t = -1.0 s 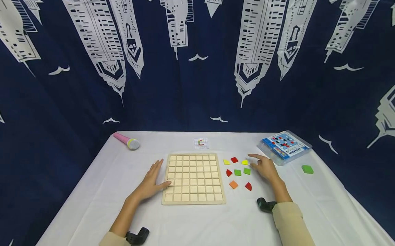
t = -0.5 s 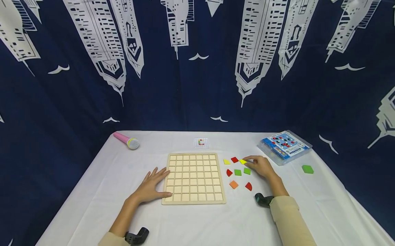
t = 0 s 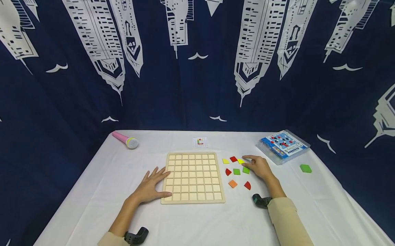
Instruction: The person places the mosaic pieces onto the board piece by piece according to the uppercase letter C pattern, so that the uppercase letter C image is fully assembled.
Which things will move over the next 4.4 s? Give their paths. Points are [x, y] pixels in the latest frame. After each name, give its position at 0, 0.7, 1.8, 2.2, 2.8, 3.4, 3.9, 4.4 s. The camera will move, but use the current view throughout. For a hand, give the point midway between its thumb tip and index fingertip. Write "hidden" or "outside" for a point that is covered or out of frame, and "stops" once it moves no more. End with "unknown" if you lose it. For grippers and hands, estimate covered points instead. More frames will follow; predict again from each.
yellow quarter-circle tile: [241, 161] [233, 155] [199, 162] stops
red square tile: [233, 159] [233, 159] [233, 159] [233, 159] [234, 159] [197, 158] [194, 162] [194, 163]
right hand: [247, 161] [237, 156] [203, 161] [227, 154] [240, 160] [203, 158] [200, 162] [223, 158]

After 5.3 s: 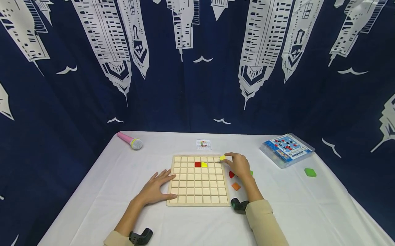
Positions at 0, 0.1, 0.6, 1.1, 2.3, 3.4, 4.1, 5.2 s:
yellow quarter-circle tile: [223, 158] [214, 157] [191, 163] stops
green square tile: [240, 174] [240, 174] [240, 174] [240, 174] [223, 166] [191, 170] stops
green square tile: [252, 173] [252, 173] [252, 173] [252, 173] [252, 173] [252, 173] [250, 172] [192, 175]
right hand: [228, 158] [219, 156] [196, 162] [199, 162] [228, 166] [199, 168] [253, 171] [197, 174]

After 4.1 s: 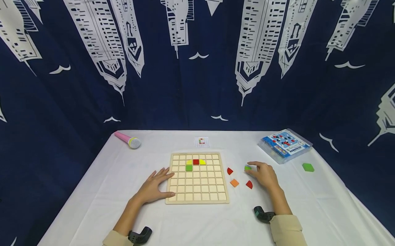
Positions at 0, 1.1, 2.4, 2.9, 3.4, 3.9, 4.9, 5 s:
green square tile: [248, 169] [189, 173] stops
red quarter-circle tile: [230, 171] [230, 171] [230, 170] [222, 168] [189, 177] [189, 180] stops
right hand: [251, 167] [195, 172] [234, 170] [227, 168] [194, 178] [194, 181] [238, 180] [241, 181]

